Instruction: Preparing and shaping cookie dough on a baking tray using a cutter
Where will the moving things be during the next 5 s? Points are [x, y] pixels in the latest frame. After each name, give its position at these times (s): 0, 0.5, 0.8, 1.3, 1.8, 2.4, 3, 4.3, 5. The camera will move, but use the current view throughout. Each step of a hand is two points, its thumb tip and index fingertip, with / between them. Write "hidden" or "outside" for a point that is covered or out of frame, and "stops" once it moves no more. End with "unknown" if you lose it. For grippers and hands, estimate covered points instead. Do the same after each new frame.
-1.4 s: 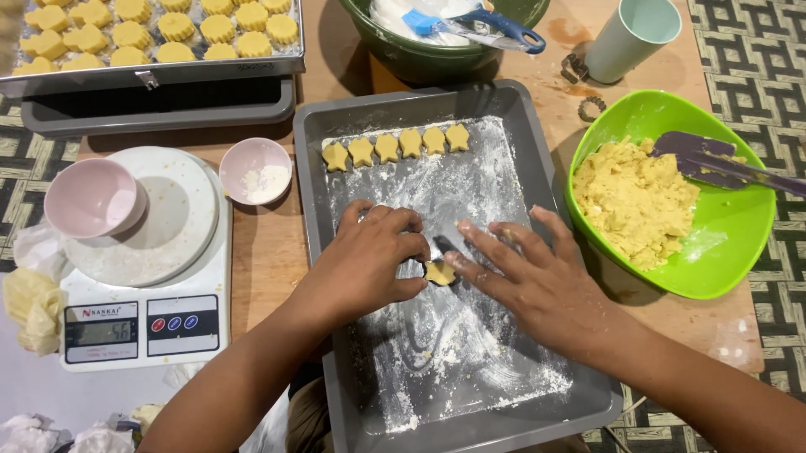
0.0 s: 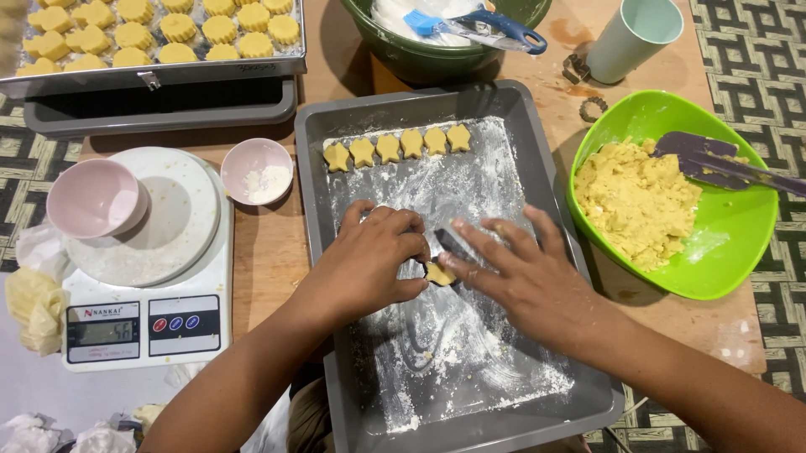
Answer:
star-shaped metal cookie cutter: [438, 273] [439, 273] [439, 274] [437, 274] [440, 275] [424, 278] [468, 310] [478, 244] [465, 262]
star-shaped piece of dough: [438, 273] [438, 273] [438, 273] [438, 273] [438, 273] [426, 278] [474, 311] [480, 248] [467, 262]
left hand: [427, 286]/[425, 264] [426, 286]/[424, 266] [427, 287]/[425, 265] [429, 285]/[427, 267] [428, 285]/[425, 266] [375, 255]/[388, 230] [403, 271]/[400, 253] [485, 275]/[482, 226] [469, 283]/[475, 242]
right hand: [527, 279]/[444, 260] [522, 277]/[448, 255] [532, 283]/[445, 260] [533, 289]/[439, 269] [527, 295]/[442, 274] [430, 301]/[417, 256] [477, 332]/[461, 302] [515, 218]/[488, 242] [461, 267]/[453, 266]

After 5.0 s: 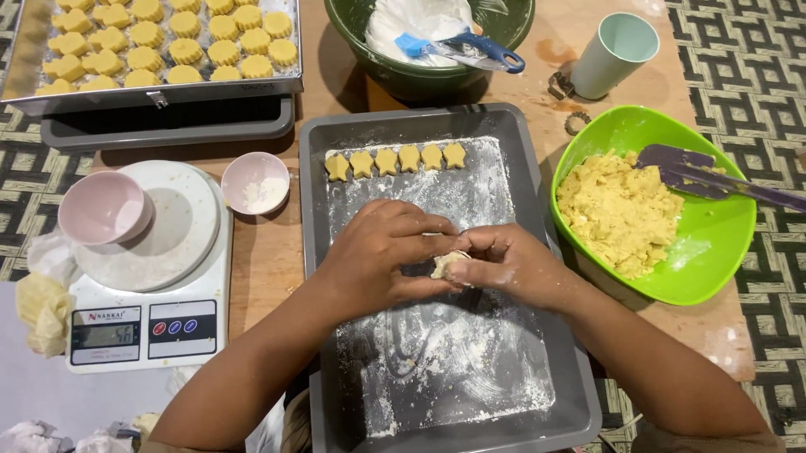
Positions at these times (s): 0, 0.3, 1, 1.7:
star-shaped metal cookie cutter: [451, 267] [446, 263] [450, 254] [442, 248]
star-shaped piece of dough: [448, 266] [445, 263] [452, 256] [444, 249]
left hand: [454, 287]/[460, 248] [455, 285]/[456, 244] [436, 276]/[467, 227] [456, 281]/[455, 225]
right hand: [447, 272]/[441, 271] [455, 248]/[443, 260] [459, 245]/[442, 215] [477, 232]/[444, 185]

